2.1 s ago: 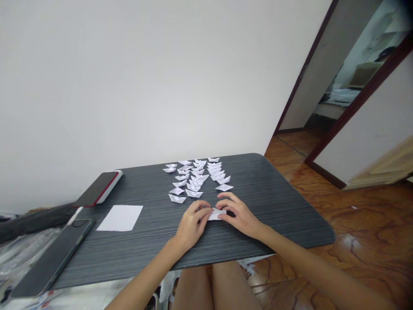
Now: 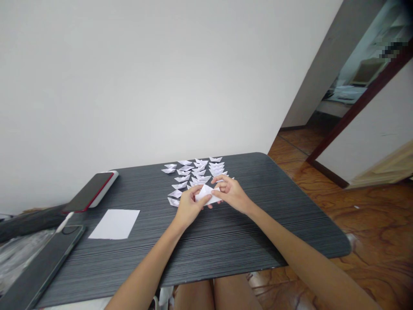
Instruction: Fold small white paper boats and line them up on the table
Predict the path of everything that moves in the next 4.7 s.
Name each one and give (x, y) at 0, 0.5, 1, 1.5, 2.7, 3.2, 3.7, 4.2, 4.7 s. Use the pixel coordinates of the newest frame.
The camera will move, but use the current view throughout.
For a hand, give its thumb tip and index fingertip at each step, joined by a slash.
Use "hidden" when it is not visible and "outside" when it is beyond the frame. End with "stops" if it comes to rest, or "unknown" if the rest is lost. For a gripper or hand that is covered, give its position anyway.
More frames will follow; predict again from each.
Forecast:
white paper being folded into a boat: (208, 195) (209, 197) (212, 209) (214, 212) (213, 212) (219, 209) (212, 214) (213, 206) (207, 169)
left hand: (211, 195)/(210, 187) (208, 194)/(215, 191) (207, 211)/(210, 212) (207, 212)/(210, 214) (209, 231)/(212, 227) (214, 217)/(214, 217) (210, 217)/(211, 208) (204, 209)/(205, 203) (200, 172)/(201, 169)
right hand: (212, 192)/(213, 183) (213, 196)/(214, 197) (218, 208)/(218, 211) (220, 210)/(216, 212) (229, 229)/(217, 219) (229, 214)/(223, 210) (221, 218)/(218, 212) (217, 206)/(216, 207) (212, 168)/(213, 168)

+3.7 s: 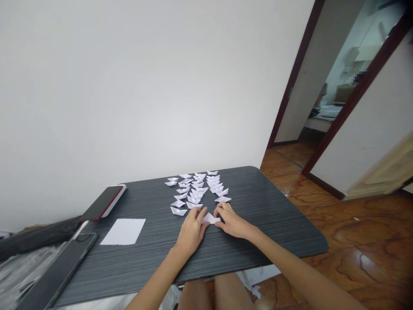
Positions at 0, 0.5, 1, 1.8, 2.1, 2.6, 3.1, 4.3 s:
white paper being folded into a boat: (210, 220) (211, 212) (205, 180) (207, 187) (205, 189) (207, 190) (209, 195) (211, 195)
left hand: (208, 222)/(209, 214) (203, 214)/(204, 209) (199, 183)/(200, 180) (199, 189)/(200, 188) (199, 189)/(200, 188) (203, 192)/(200, 192) (205, 192)/(202, 193) (204, 194)/(205, 193)
right hand: (218, 224)/(215, 218) (214, 212)/(213, 213) (209, 179)/(210, 180) (214, 185)/(212, 182) (214, 187)/(212, 184) (215, 187)/(210, 185) (214, 193)/(212, 192) (216, 191)/(214, 191)

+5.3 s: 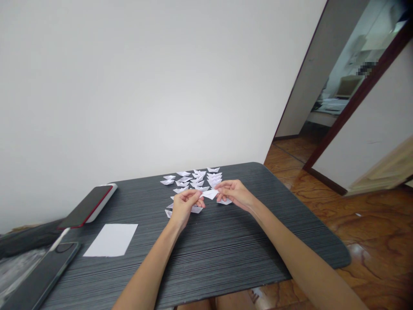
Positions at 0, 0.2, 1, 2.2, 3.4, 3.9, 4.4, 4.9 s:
left hand: (202, 194)/(203, 193) (202, 195)/(203, 190) (202, 194)/(202, 197) (207, 199)/(206, 205) (209, 199)/(211, 190) (205, 197)/(206, 190) (208, 199)/(208, 194) (208, 198)/(208, 197)
right hand: (218, 191)/(214, 190) (218, 190)/(214, 188) (215, 191)/(217, 193) (212, 192)/(217, 204) (212, 194)/(209, 190) (214, 202)/(205, 202) (210, 198)/(210, 198) (211, 193)/(211, 190)

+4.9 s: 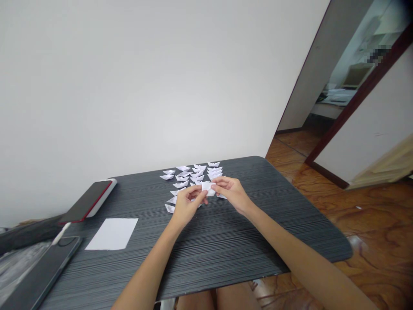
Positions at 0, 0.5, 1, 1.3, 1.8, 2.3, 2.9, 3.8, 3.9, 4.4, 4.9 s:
white paper being folded into a boat: (208, 189) (208, 192) (207, 190) (206, 194) (207, 200) (205, 193) (206, 190) (207, 188) (207, 189) (210, 190) (210, 188)
left hand: (207, 193)/(208, 191) (206, 190)/(206, 194) (209, 192)/(207, 201) (204, 189)/(205, 198) (205, 191)/(207, 201) (208, 195)/(207, 190) (207, 194)/(212, 188) (203, 192)/(203, 191) (204, 192)/(204, 191) (204, 192)/(204, 186) (206, 192)/(203, 190)
right hand: (211, 187)/(211, 185) (208, 195)/(210, 196) (209, 193)/(216, 195) (208, 197)/(214, 198) (207, 195)/(212, 202) (213, 190)/(207, 186) (213, 193)/(211, 188) (213, 191)/(215, 188) (212, 191)/(214, 188) (213, 189)/(217, 188) (214, 187)/(219, 187)

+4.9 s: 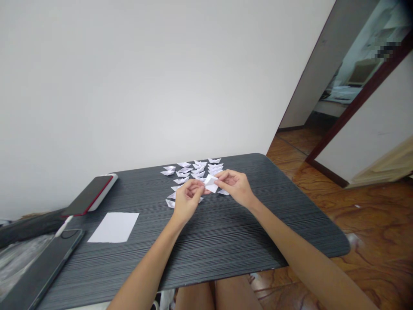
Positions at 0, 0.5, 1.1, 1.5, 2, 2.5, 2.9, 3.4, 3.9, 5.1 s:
white paper being folded into a boat: (211, 183) (211, 184) (212, 186) (210, 191) (209, 190) (210, 190) (209, 191) (209, 191) (209, 193) (212, 194)
left hand: (207, 187)/(204, 185) (206, 186)/(206, 191) (209, 191)/(212, 191) (213, 193)/(212, 199) (211, 188)/(213, 196) (212, 189)/(213, 198) (212, 191)/(214, 192) (210, 193)/(208, 185) (211, 192)/(211, 191) (215, 195)/(217, 193)
right hand: (215, 183)/(220, 183) (215, 184)/(220, 184) (215, 184)/(220, 184) (213, 189)/(217, 188) (214, 189)/(212, 186) (216, 189)/(214, 185) (217, 189)/(216, 190) (213, 189)/(212, 183) (212, 190)/(211, 187) (212, 190)/(212, 188)

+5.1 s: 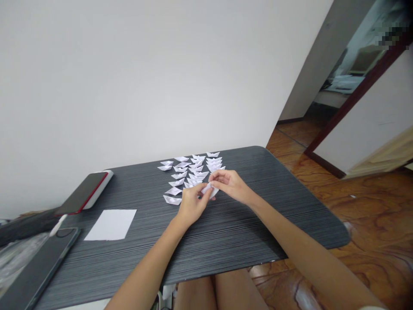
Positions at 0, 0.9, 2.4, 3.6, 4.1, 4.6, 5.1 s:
white paper being folded into a boat: (210, 189) (212, 191) (206, 180) (207, 175) (207, 176) stops
left hand: (213, 190)/(215, 188) (215, 192)/(218, 189) (204, 181)/(206, 181) (203, 182)/(205, 178) (204, 182)/(203, 181) stops
right hand: (210, 185)/(210, 183) (209, 185)/(212, 185) (211, 181)/(209, 178) (214, 182)/(212, 177) (213, 178)/(216, 180) (213, 180)/(216, 179) (212, 180)/(219, 181)

